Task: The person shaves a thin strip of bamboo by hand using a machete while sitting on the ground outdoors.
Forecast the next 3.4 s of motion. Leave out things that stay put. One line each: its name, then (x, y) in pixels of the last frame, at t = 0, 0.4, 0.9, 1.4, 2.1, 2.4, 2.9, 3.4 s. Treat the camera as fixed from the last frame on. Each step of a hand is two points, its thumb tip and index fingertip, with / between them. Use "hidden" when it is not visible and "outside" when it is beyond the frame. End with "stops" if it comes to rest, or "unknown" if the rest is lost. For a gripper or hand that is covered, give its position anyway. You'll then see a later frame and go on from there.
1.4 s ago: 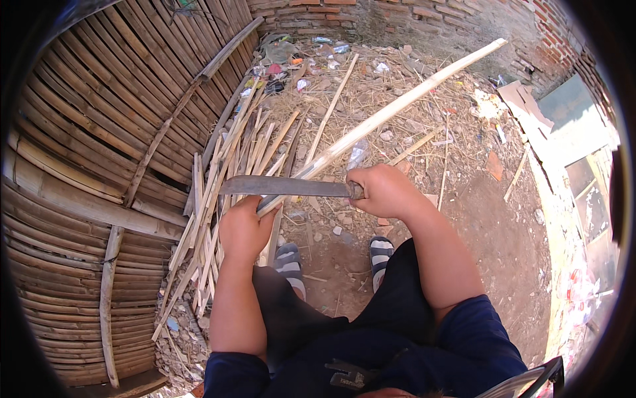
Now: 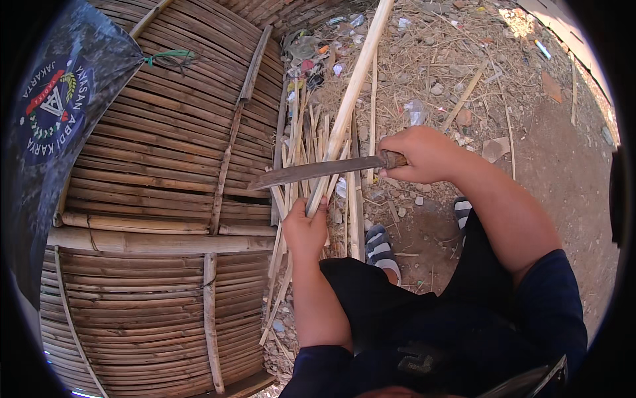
machete with wooden handle: (328, 168) (355, 100) (343, 160) (351, 170) (373, 62) (348, 163) (357, 126) (471, 45)
long pale bamboo strip: (350, 98) (365, 85) (374, 74) (384, 63) (401, 60) (403, 59) (393, 61) (427, 78)
left hand: (325, 197)/(314, 204) (337, 190)/(325, 199) (347, 193)/(339, 197) (337, 195)/(326, 201) (341, 194)/(329, 201) (346, 193)/(335, 198) (346, 192)/(335, 199) (358, 198)/(343, 199)
right hand: (389, 176)/(394, 158) (420, 131)/(422, 118) (411, 160)/(408, 145) (412, 170)/(415, 152) (424, 109)/(433, 98) (415, 164)/(414, 148) (413, 152)/(420, 139) (434, 71)/(445, 75)

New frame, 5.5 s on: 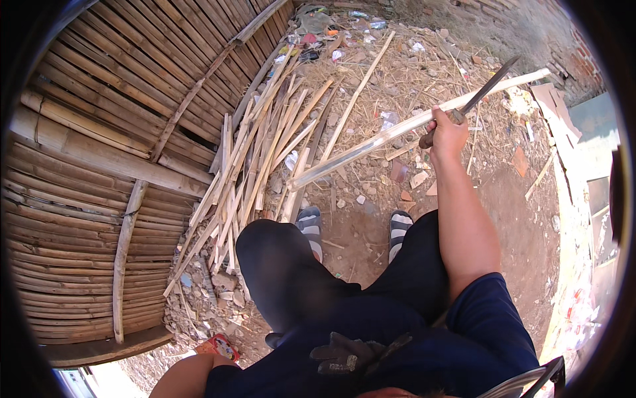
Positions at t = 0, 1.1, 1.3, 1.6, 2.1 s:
machete with wooden handle: (471, 103) (454, 85) (457, 81) (403, 59) (376, 84)
long pale bamboo strip: (417, 121) (422, 102) (426, 96) (401, 71) (380, 78)
right hand: (434, 105)/(443, 110) (409, 105)/(421, 108) (407, 104)/(420, 107) (395, 115)/(406, 115) (393, 132)/(400, 119)

